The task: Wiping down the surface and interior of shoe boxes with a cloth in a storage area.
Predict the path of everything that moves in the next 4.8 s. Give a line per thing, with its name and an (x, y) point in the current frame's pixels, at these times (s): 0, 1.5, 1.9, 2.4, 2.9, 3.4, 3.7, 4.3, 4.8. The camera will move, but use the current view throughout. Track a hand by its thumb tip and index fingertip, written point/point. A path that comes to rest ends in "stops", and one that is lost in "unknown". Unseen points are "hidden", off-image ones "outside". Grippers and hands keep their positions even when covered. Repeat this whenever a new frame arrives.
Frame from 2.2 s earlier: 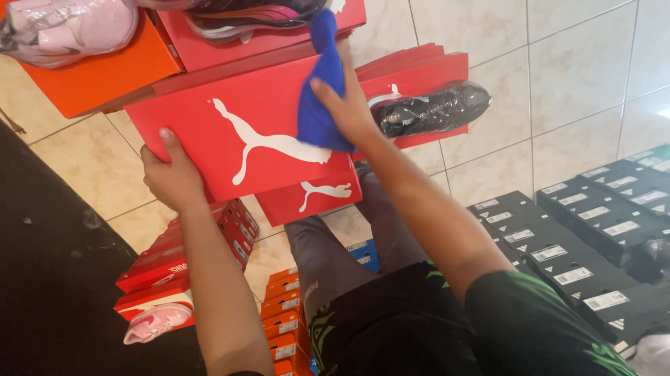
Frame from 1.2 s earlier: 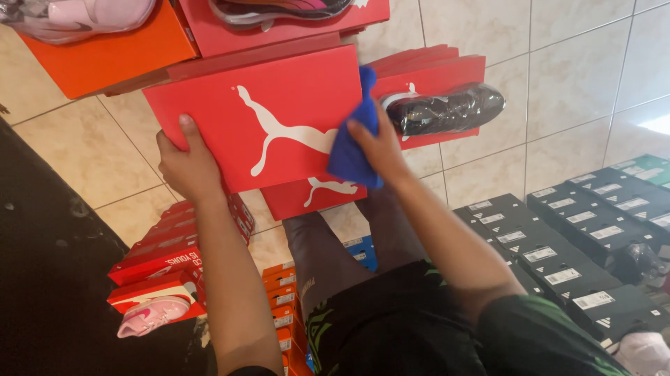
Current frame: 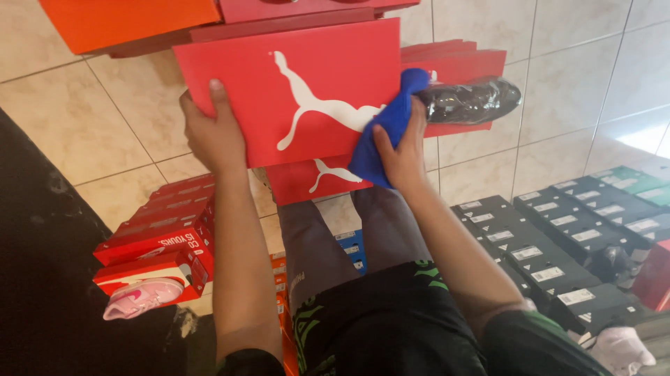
blue cleaning cloth: (385, 131) (224, 105) (216, 101) (218, 59) (225, 107) (226, 119) (212, 70) (223, 99) (236, 140)
red Puma shoe box: (293, 92) (292, 75) (292, 73) (294, 75) (290, 69) stops
left hand: (211, 82)/(202, 89) (237, 127)/(216, 95) (234, 127)/(211, 94) (223, 63)/(194, 30) (241, 129)/(220, 99) (243, 143)/(219, 114) (223, 83)/(201, 49) (246, 125)/(216, 93) (249, 158)/(226, 131)
right hand: (380, 129)/(413, 98) (268, 82)/(271, 10) (268, 83)/(273, 14) (270, 82)/(277, 12) (266, 79)/(269, 9) (263, 81)/(268, 9) (264, 82)/(268, 10) (265, 81)/(269, 4) (267, 82)/(268, 10)

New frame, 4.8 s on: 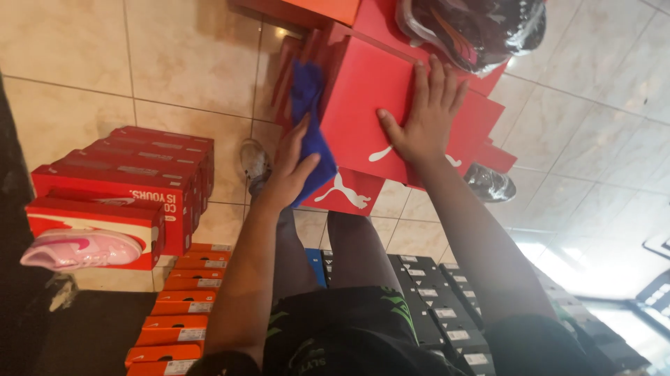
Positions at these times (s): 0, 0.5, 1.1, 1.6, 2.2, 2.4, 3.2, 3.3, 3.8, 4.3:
blue cleaning cloth: (312, 134) (345, 70) (302, 154) (368, 169) (340, 146) (391, 175) (416, 186) (411, 178) (425, 185) (341, 134)
red Puma shoe box: (406, 113) (405, 117) (397, 117) (389, 134) (400, 128) (407, 125) (401, 127) (401, 130) (403, 131) (407, 133)
left hand: (315, 155)/(307, 120) (347, 66)/(340, 24) (305, 172)/(294, 159) (371, 180)/(351, 167) (332, 153)/(305, 141) (410, 187)/(378, 169) (437, 198)/(406, 181) (427, 190)/(399, 175) (432, 196)/(411, 179) (314, 133)/(300, 119)
right hand: (379, 108)/(419, 62) (378, 109)/(418, 64) (371, 108)/(412, 62) (385, 112)/(415, 81) (394, 102)/(422, 75) (399, 87)/(427, 62) (393, 89)/(419, 67) (397, 88)/(422, 77) (394, 89)/(426, 70) (387, 93)/(419, 73)

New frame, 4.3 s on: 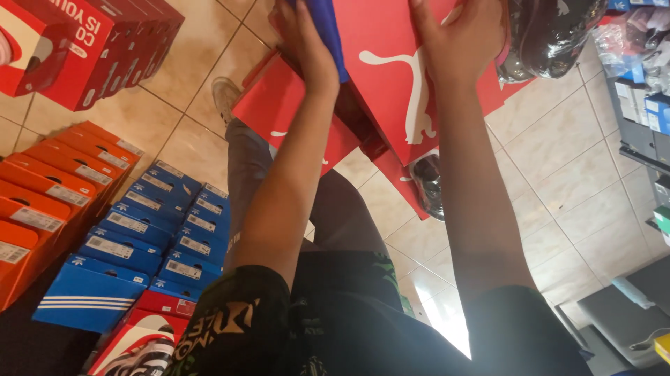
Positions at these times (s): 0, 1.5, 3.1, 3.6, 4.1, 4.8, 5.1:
blue cleaning cloth: (326, 31) hidden (390, 130) (346, 60) (331, 97) (262, 227) (334, 180)
red Puma shoe box: (408, 57) (413, 52) (404, 64) (419, 67) (417, 58) (397, 160) (372, 117)
right hand: outside (421, 6)/outside outside/(466, 29) outside (468, 7)/outside (314, 251)/(325, 192) (340, 167)/(350, 140)

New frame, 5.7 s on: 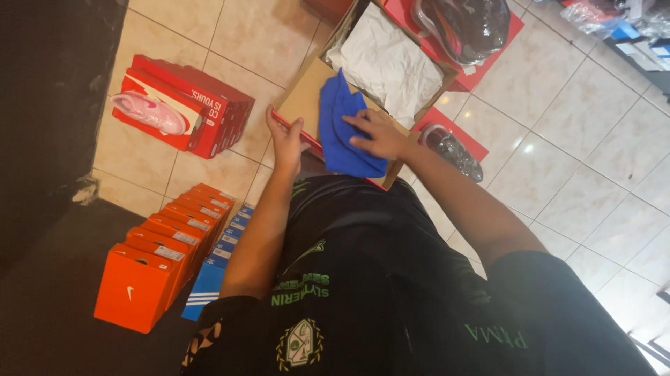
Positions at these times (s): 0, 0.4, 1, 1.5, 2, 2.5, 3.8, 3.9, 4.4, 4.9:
blue cleaning cloth: (345, 127) (321, 85) (329, 83) (326, 82) (345, 104) (383, 133) (369, 122) (388, 134) (335, 89) (357, 109)
red Puma shoe box: (363, 94) (368, 84) (375, 82) (373, 84) (369, 92) (371, 97) (372, 97) (376, 97) stops
left hand: (300, 117)/(269, 107) (282, 105)/(280, 101) (286, 108)/(287, 101) (285, 113)/(280, 104) (285, 113)/(279, 104) (284, 113)/(280, 104) (285, 112)/(280, 103) (287, 112)/(282, 102) stops
right hand: (348, 139)/(341, 118) (302, 105)/(307, 74) (305, 101)/(322, 67) (297, 110)/(317, 68) (318, 127)/(342, 88) (355, 148)/(377, 115) (350, 138)/(365, 108) (363, 146)/(380, 118) (313, 111)/(328, 78) (332, 123)/(350, 96)

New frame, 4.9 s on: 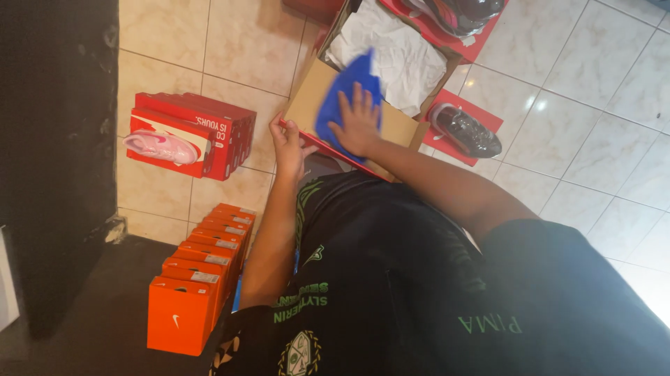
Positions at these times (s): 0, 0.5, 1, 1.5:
blue cleaning cloth: (351, 104) (378, 115) (320, 84) (419, 110)
left hand: (286, 124)/(279, 116) (282, 124)/(276, 116) (286, 123)/(278, 114) (283, 103)/(274, 92)
right hand: (329, 125)/(341, 92) (360, 135)/(370, 102) (297, 110)/(304, 75) (430, 111)/(431, 82)

